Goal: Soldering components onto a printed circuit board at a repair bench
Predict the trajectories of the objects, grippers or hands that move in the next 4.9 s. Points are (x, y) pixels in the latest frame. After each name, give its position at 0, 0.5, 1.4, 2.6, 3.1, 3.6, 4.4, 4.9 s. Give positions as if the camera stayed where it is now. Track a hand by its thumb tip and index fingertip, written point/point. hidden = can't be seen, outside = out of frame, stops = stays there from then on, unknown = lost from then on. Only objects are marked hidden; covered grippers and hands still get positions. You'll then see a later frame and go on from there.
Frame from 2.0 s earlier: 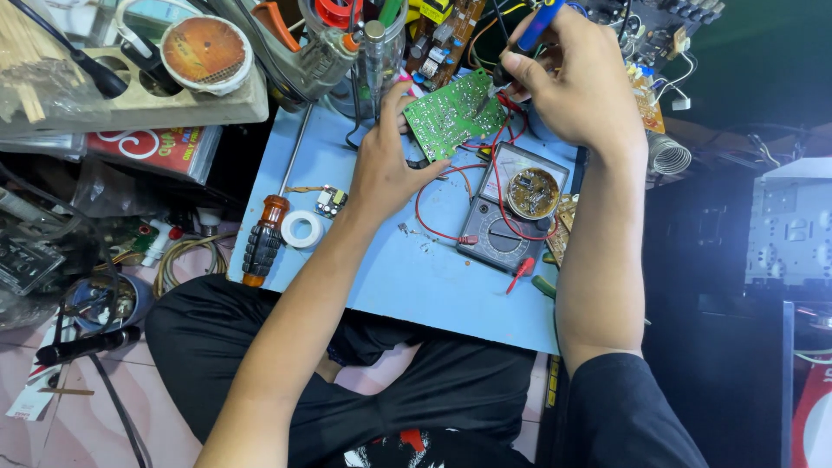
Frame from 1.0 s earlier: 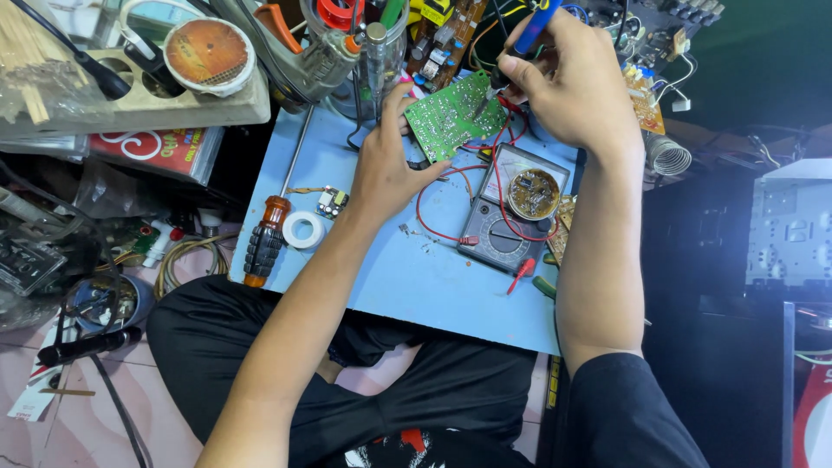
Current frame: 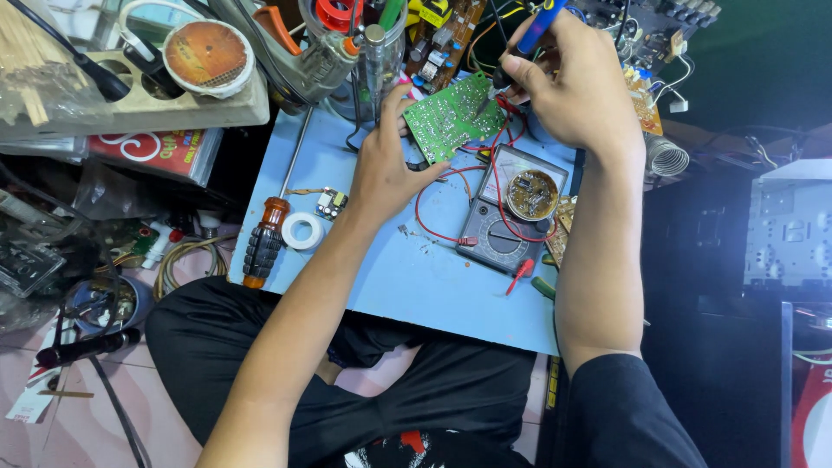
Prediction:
blue-handled soldering iron: (519, 49) (525, 46) (725, 92) (688, 166) (674, 161) (666, 156) stops
left hand: (450, 167)/(407, 85) (450, 168)/(407, 84) (443, 160)/(410, 89) (443, 164)/(407, 87) (443, 163)/(404, 87) (445, 164)/(412, 88) (448, 167)/(416, 92) (459, 167)/(438, 104)
right hand: (511, 59)/(516, 46) (517, 55)/(524, 45) (655, 121)/(675, 127) (661, 170)/(663, 155) (658, 170)/(683, 142) (662, 209)/(723, 183) (499, 64)/(472, 114) (517, 67)/(493, 30)

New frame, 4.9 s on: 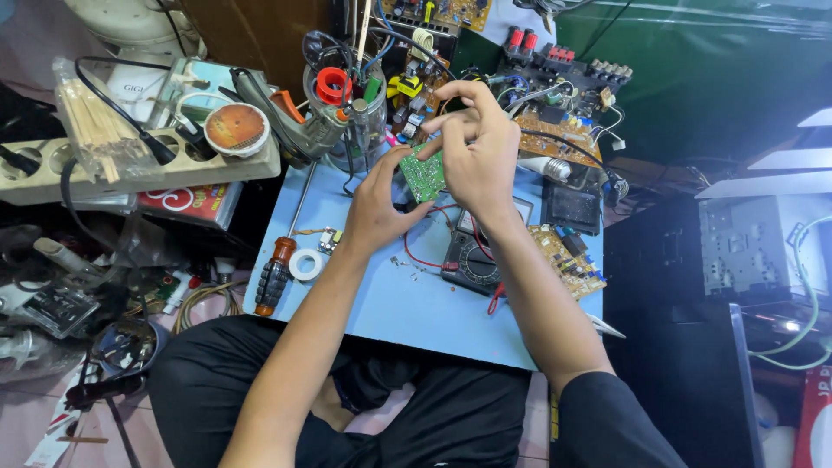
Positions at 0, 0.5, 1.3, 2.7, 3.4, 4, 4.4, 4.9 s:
left hand: (433, 202)/(411, 153) (425, 198)/(398, 143) (424, 201)/(403, 146) (424, 203)/(402, 149) (418, 199)/(398, 152) (412, 185)/(397, 151) (427, 199)/(395, 149) (419, 198)/(398, 150)
right hand: (456, 122)/(436, 98) (463, 110)/(444, 109) (495, 105)/(526, 75) (489, 126)/(494, 144) (473, 130)/(477, 147) (484, 129)/(479, 119) (403, 83)/(399, 66) (409, 10)/(420, 33)

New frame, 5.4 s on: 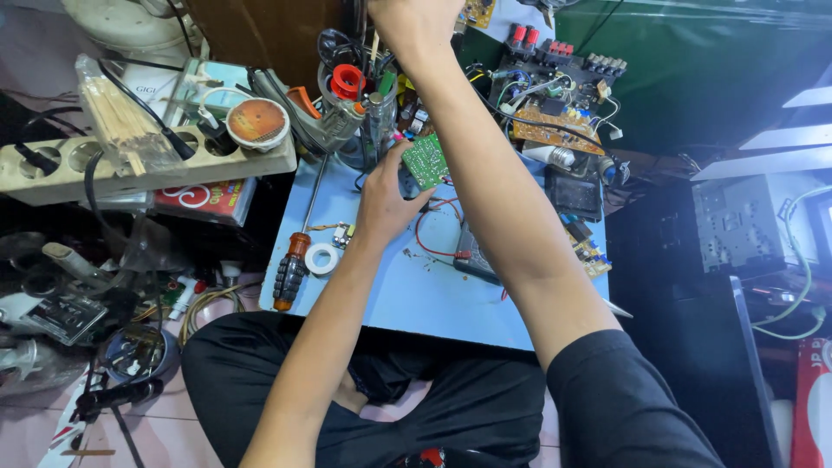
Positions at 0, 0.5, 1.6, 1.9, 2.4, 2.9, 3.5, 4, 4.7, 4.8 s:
thin wooden-handled brush: (376, 42) (509, 41) (500, 113) (494, 118) (495, 119) (491, 125) (487, 127) (497, 116) stops
left hand: (432, 190)/(411, 144) (441, 194)/(418, 149) (440, 193)/(413, 144) (440, 192)/(415, 145) (439, 193)/(414, 144) (439, 194)/(413, 143) (439, 194)/(413, 143) (438, 193)/(411, 143) (439, 193)/(421, 149) (445, 192)/(433, 151)
right hand: outside/(439, 12) (570, 3)/outside (496, 117)/(484, 118) (489, 120)/(480, 125) (492, 118)/(483, 124) (491, 126)/(477, 128) (488, 134)/(474, 137) (492, 120)/(478, 131) (496, 119)/(484, 133) (497, 114)/(486, 125)

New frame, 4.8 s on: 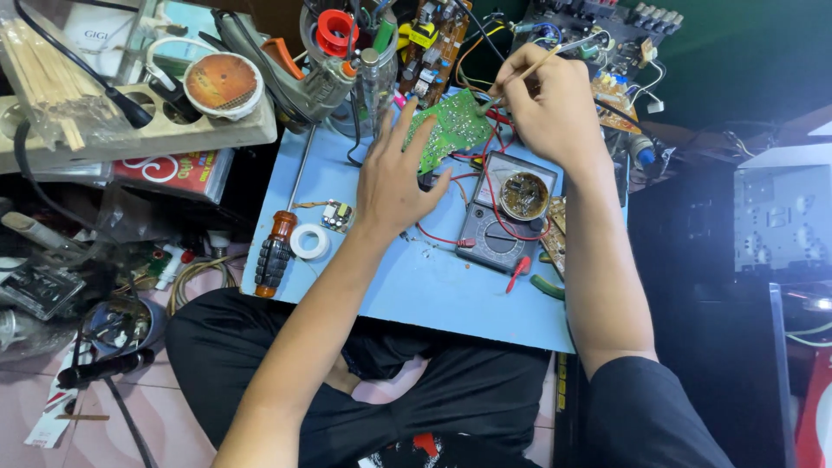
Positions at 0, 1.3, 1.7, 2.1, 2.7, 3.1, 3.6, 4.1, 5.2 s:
thin wooden-handled brush: (520, 78) (518, 79) (508, 91) (519, 91) (507, 75) (510, 69) (497, 73) stops
left hand: (448, 168)/(436, 118) (450, 162)/(423, 112) (453, 166)/(428, 110) (449, 170)/(428, 112) (449, 170)/(430, 114) (448, 171)/(429, 110) (448, 169)/(424, 107) stops
right hand: (515, 77)/(501, 90) (513, 86)/(504, 93) (504, 84)/(495, 103) (508, 97)/(489, 99) (500, 81)/(491, 71) (490, 85)/(479, 79) (478, 93)/(470, 90) (499, 63)/(488, 79) (487, 81)/(487, 90)

